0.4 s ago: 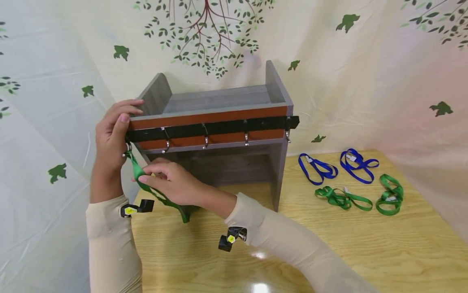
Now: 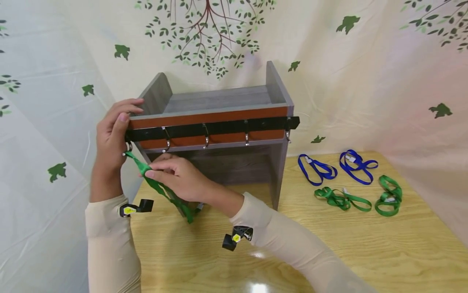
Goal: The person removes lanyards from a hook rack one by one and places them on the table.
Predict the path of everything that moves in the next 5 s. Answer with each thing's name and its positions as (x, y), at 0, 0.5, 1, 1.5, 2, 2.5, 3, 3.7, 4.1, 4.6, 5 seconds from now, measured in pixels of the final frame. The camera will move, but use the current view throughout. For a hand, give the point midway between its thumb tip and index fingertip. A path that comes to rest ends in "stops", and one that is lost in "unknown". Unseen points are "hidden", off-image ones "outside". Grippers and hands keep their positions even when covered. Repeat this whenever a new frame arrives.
green lanyard: (159, 186) (159, 189) (160, 190) (166, 187) (179, 184) (191, 175) (198, 193) (229, 184) (241, 183) (268, 183) (303, 169)
right hand: (146, 174) (145, 174) (147, 177) (151, 173) (166, 171) (180, 174) (197, 191) (237, 166) (259, 162) (287, 167) (329, 154)

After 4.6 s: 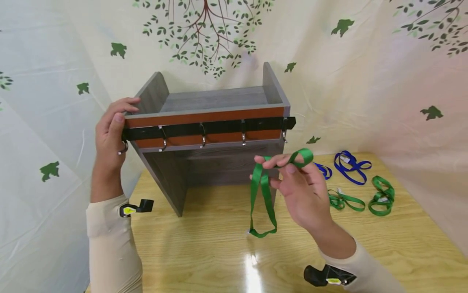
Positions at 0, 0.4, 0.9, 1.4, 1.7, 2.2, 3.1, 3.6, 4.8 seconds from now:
green lanyard: (263, 181) (298, 168) (313, 153) (309, 141) (307, 143) (307, 166) (294, 187) (293, 193) (294, 203)
right hand: (283, 165) (323, 153) (330, 135) (323, 120) (321, 120) (314, 139) (296, 162) (297, 173) (295, 195)

